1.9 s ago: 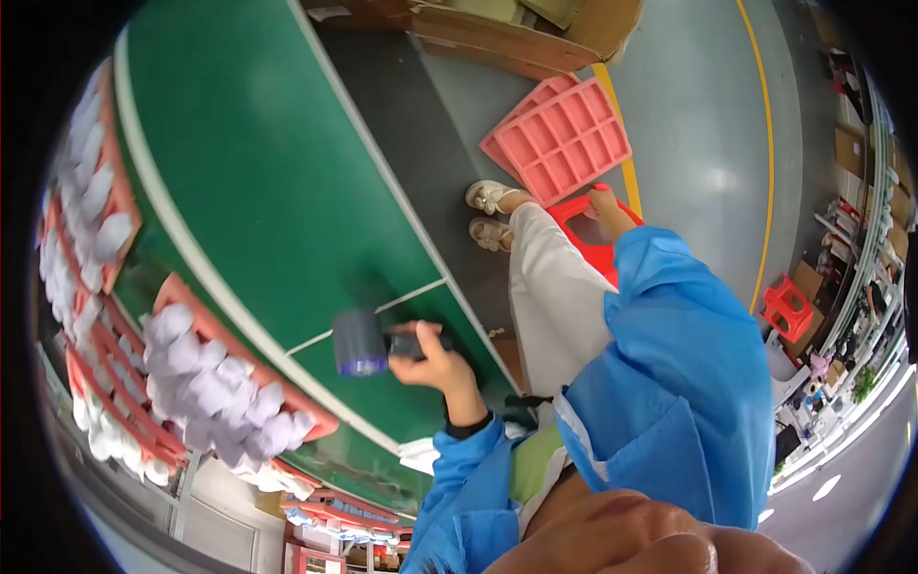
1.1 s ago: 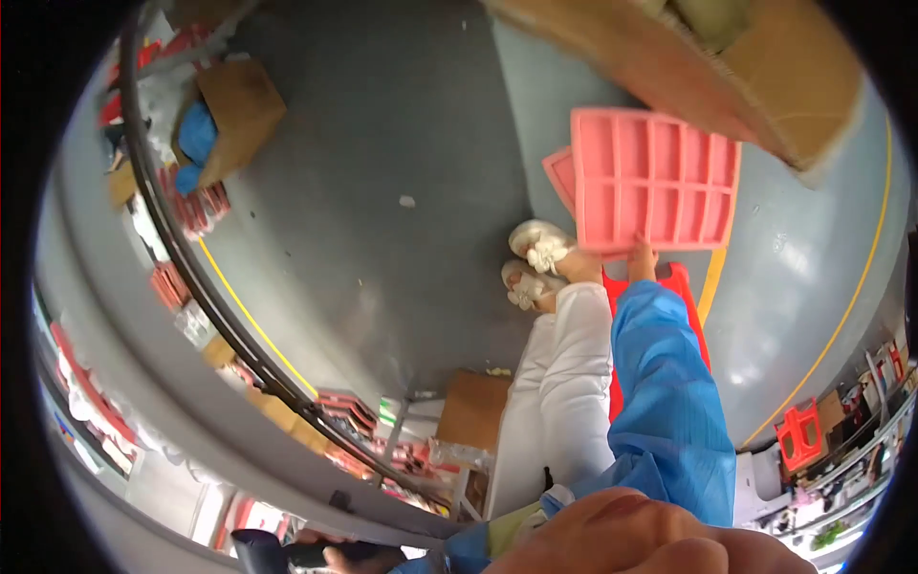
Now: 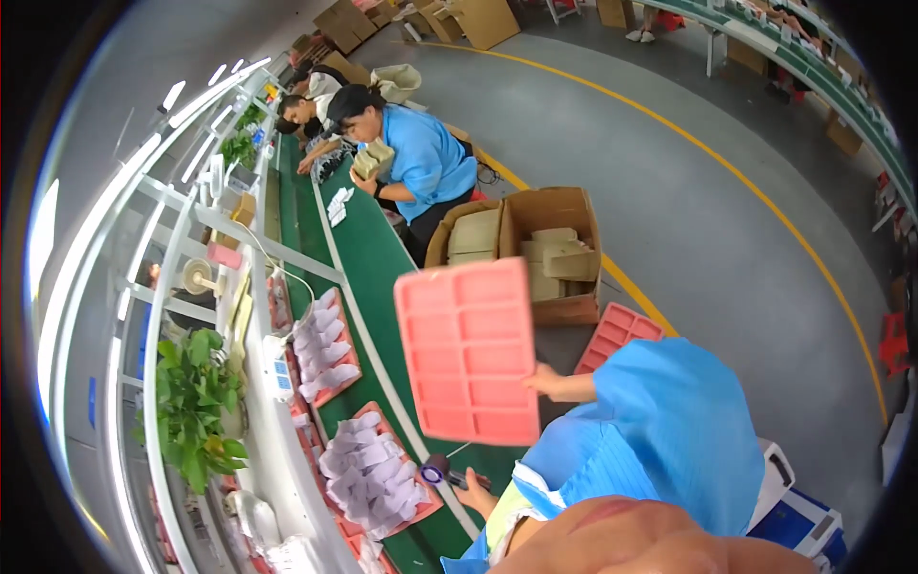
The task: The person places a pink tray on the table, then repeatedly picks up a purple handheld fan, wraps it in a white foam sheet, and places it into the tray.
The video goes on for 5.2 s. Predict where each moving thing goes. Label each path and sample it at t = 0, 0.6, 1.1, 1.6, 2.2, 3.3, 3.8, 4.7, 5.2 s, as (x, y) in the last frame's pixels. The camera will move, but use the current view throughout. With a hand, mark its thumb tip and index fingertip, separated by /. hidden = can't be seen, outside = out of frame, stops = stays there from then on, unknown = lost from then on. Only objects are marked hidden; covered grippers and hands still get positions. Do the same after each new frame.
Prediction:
pink compartment tray: (468, 352) (455, 413) (468, 390) (499, 458) (500, 463) (489, 510) stops
dark navy handheld fan: (448, 472) (472, 500) (473, 503) (484, 491) (465, 515) (480, 558) outside outside outside
white foam sleeve: hidden hidden hidden hidden hidden (547, 562) outside outside outside
left hand: (466, 468)/(463, 474) (488, 499)/(487, 508) (510, 496)/(511, 504) (521, 482)/(507, 488) (498, 495)/(489, 506) (521, 540)/(521, 545) outside outside outside
right hand: (520, 383)/(515, 366) (496, 426)/(495, 415) (509, 391)/(507, 387) (563, 449)/(571, 448) (543, 461)/(524, 472) (487, 530)/(467, 523) (506, 564)/(485, 573) outside (529, 572)/outside

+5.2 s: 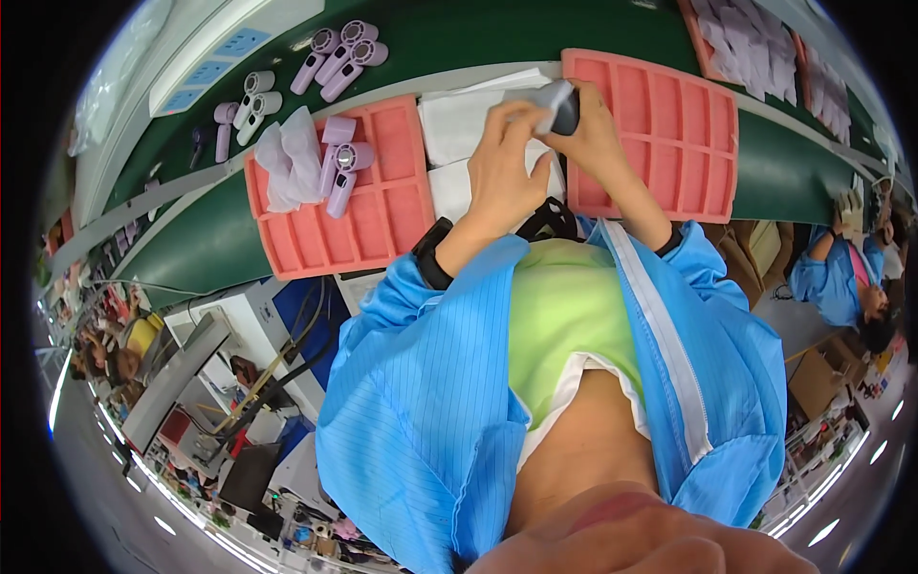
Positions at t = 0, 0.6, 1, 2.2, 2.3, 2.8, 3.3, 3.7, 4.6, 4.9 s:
dark navy handheld fan: (545, 109) (580, 136) (584, 110) (721, 108) stops
purple handheld fan: (349, 175) (349, 175) (349, 175) (349, 175) (349, 175) (341, 181) (579, 80) (532, 128) (540, 136) (524, 93)
white foam sleeve: (531, 105) (581, 133) (590, 110) (722, 108) stops
white foam sleeve: hidden hidden hidden (475, 109) (475, 109) (475, 109) (484, 108) (488, 108) (536, 130) (530, 89)
left hand: (553, 148)/(552, 117) (568, 169)/(555, 129) (586, 133)/(563, 121) (548, 127)/(540, 116) (543, 121)/(536, 115) (538, 122)/(535, 121) (514, 111)/(512, 110) (515, 111)/(515, 109) (536, 155)/(532, 113) (547, 118)/(526, 102)
right hand: (538, 134)/(562, 83) (563, 170)/(570, 131) (577, 143)/(587, 117) (673, 94)/(685, 83) (557, 94)/(554, 77) (365, 176)/(347, 148) (604, 106)/(612, 64) (542, 146)/(543, 104) (541, 149)/(547, 93) (540, 127)/(549, 95)

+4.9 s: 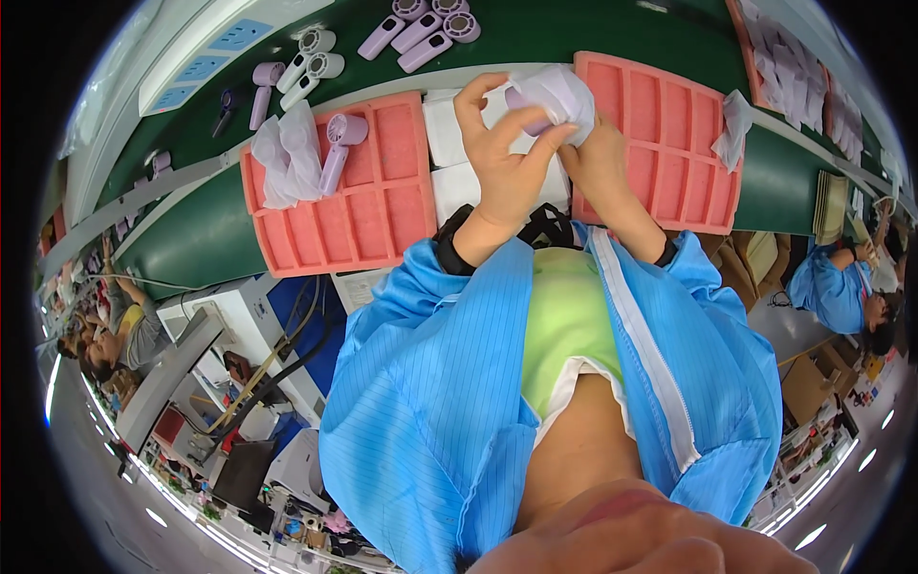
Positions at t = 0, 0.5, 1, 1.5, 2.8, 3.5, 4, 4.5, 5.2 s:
purple handheld fan: (548, 105) outside (690, 23) stops
purple handheld fan: (439, 42) (439, 42) (454, 26) (583, 107) (542, 134) (572, 180) (581, 90) outside (676, 23)
purple handheld fan: (426, 23) (426, 23) (426, 23) (426, 23) (426, 23) (426, 23) (426, 23) (426, 23) (619, 64)
white foam sleeve: (555, 102) outside (690, 23) stops
white foam sleeve: hidden (496, 117) (501, 116) (511, 121) (515, 111) (568, 168) (585, 88) outside (676, 23)
left hand: (567, 131)/(547, 113) (543, 116)/(528, 106) (546, 125)/(544, 123) (523, 119)/(522, 120) (552, 139)/(552, 128) (567, 186)/(574, 128) (580, 122)/(562, 111) (554, 117)/(544, 113) (531, 115)/(527, 115)
right hand: (555, 135)/(566, 103) (608, 25)/(618, 20) (476, 45)/(481, 14) (602, 131)/(624, 99) (538, 140)/(537, 90) (561, 176)/(567, 131) (580, 133)/(595, 117) (633, 18)/(645, 14) (617, 80)/(622, 42)

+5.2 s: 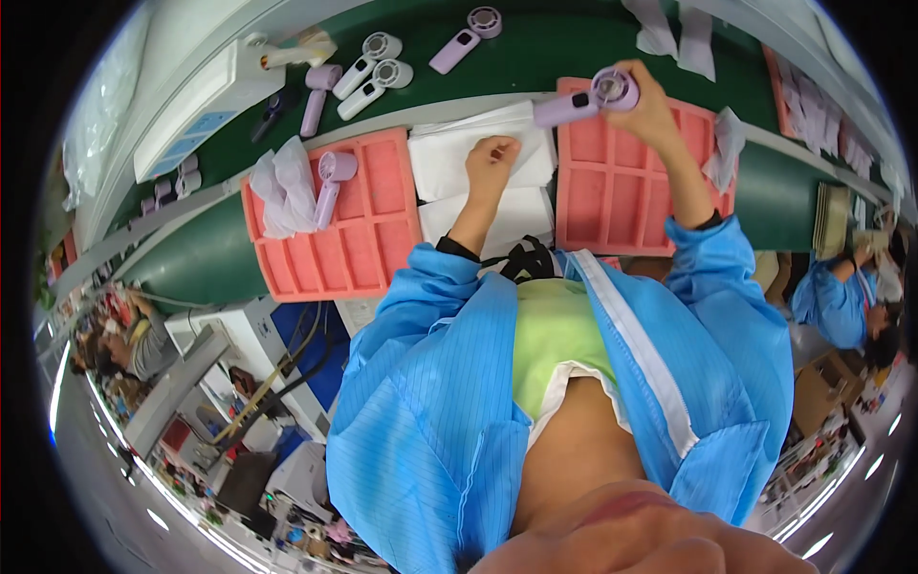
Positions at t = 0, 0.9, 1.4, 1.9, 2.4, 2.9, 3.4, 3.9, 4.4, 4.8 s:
purple handheld fan: (588, 100) (653, 213) (667, 200) (647, 181) (599, 173) (576, 168) (563, 202) (597, 271) (563, 217) (572, 240)
white foam sleeve: (482, 154) (488, 146) (468, 155) (471, 150) (476, 151) (482, 156) (499, 168) (513, 173) (535, 185) (552, 205)
left hand: (517, 145)/(513, 145) (429, 148)/(430, 141) (520, 145)/(516, 142) (525, 147)/(512, 143) (522, 148)/(513, 146) (521, 143)/(516, 145) (508, 141)/(512, 143) (496, 140)/(501, 140) (564, 205)/(567, 199) (574, 201)/(563, 164)
right hand: (599, 108)/(605, 67) (631, 188)/(667, 172) (665, 194)/(700, 186) (644, 188)/(677, 177) (602, 173)/(639, 153) (580, 161)/(613, 139) (561, 184)/(587, 157) (595, 228)/(633, 210) (562, 187)/(574, 147) (552, 192)/(583, 139)

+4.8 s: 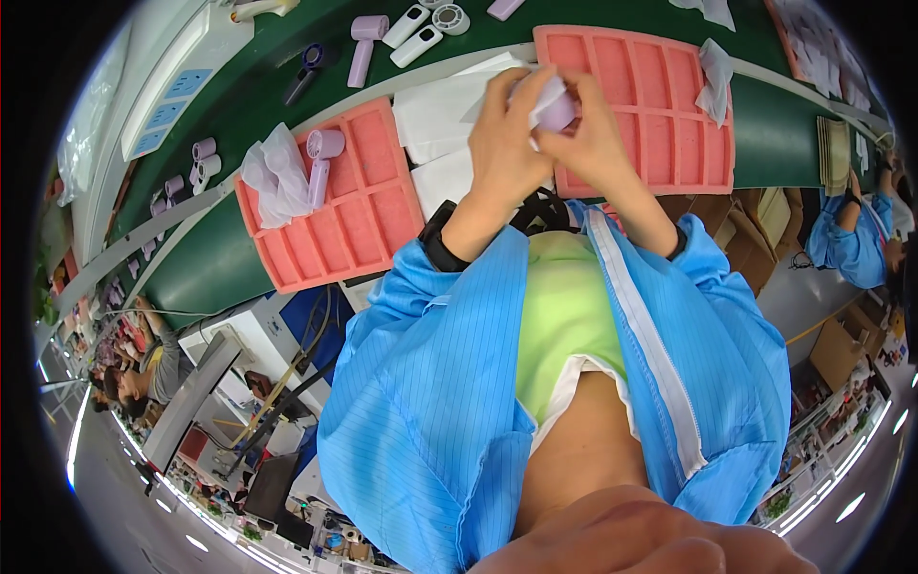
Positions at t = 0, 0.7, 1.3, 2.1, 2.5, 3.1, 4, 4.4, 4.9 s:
purple handheld fan: (549, 105) (573, 25) outside outside stops
purple handheld fan: (506, 7) (506, 7) (506, 7) (538, 79) (555, 87) (556, 75) (592, 14) outside outside
white handheld fan: (429, 34) (429, 34) (429, 34) (429, 34) (429, 34) (429, 34) (429, 34) (429, 34) (511, 1)
white foam sleeve: (528, 98) (582, 27) outside outside stops
white foam sleeve: hidden hidden (460, 114) (488, 106) (503, 86) (543, 70) (585, 31) outside outside
left hand: (561, 125)/(541, 87) (558, 93)/(539, 84) (517, 105)/(504, 104) (500, 98)/(499, 100) (534, 103)/(531, 103) (566, 128)/(555, 110) (544, 83)/(524, 79) (522, 99)/(512, 98) (518, 103)/(510, 103)
right hand: (538, 125)/(560, 68) (554, 114)/(561, 85) outside (553, 114)/(554, 72) (535, 120)/(543, 62) (546, 99)/(559, 50) (560, 116)/(562, 87) (619, 7)/outside (535, 21)/outside

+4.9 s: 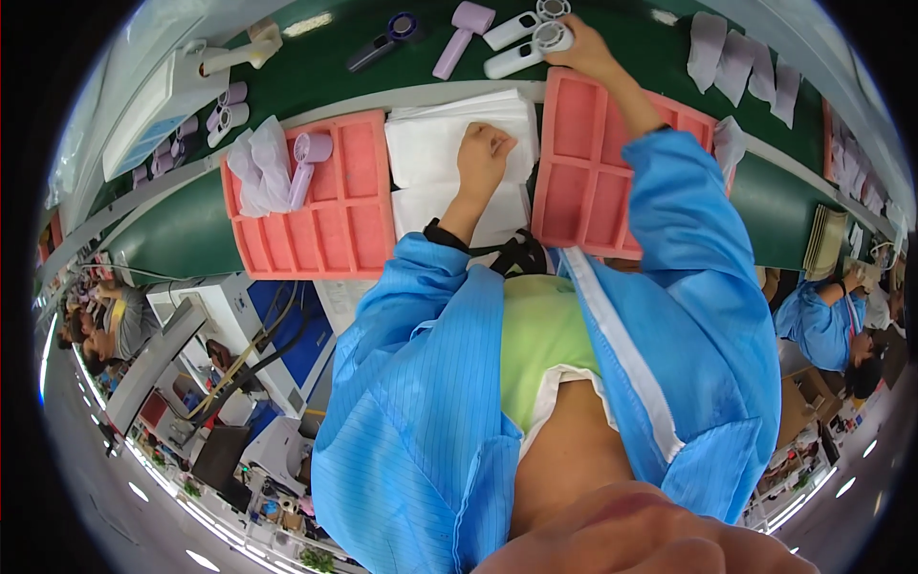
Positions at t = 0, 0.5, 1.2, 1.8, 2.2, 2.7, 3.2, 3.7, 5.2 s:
purple handheld fan: (307, 165) (307, 165) (307, 165) (307, 165) (307, 165) (307, 165) (305, 154) (570, 151) (549, 165)
white handheld fan: (528, 50) (535, 167) (547, 169) (543, 168) (474, 191) (351, 184) (354, 170) stops
white foam sleeve: (459, 143) (489, 159) (546, 143) (551, 156) (492, 176) (358, 183) (354, 170) stops
white foam sleeve: hidden hidden hidden hidden hidden (440, 149) (440, 149) (464, 145) (552, 135)
left hand: (512, 141)/(504, 139) (501, 143)/(499, 145) (537, 188)/(541, 150) (524, 206)/(503, 173) (463, 167)/(448, 152) (373, 174)/(339, 158) (307, 186)/(285, 173) (501, 146)/(487, 120) (558, 181)/(561, 147)
right hand: (553, 57)/(556, 25) (545, 175)/(567, 138) (536, 162)/(571, 122) (542, 191)/(554, 162) (513, 214)/(510, 183) (484, 210)/(471, 181) (539, 164)/(535, 134) (575, 178)/(599, 140) (554, 191)/(589, 138)

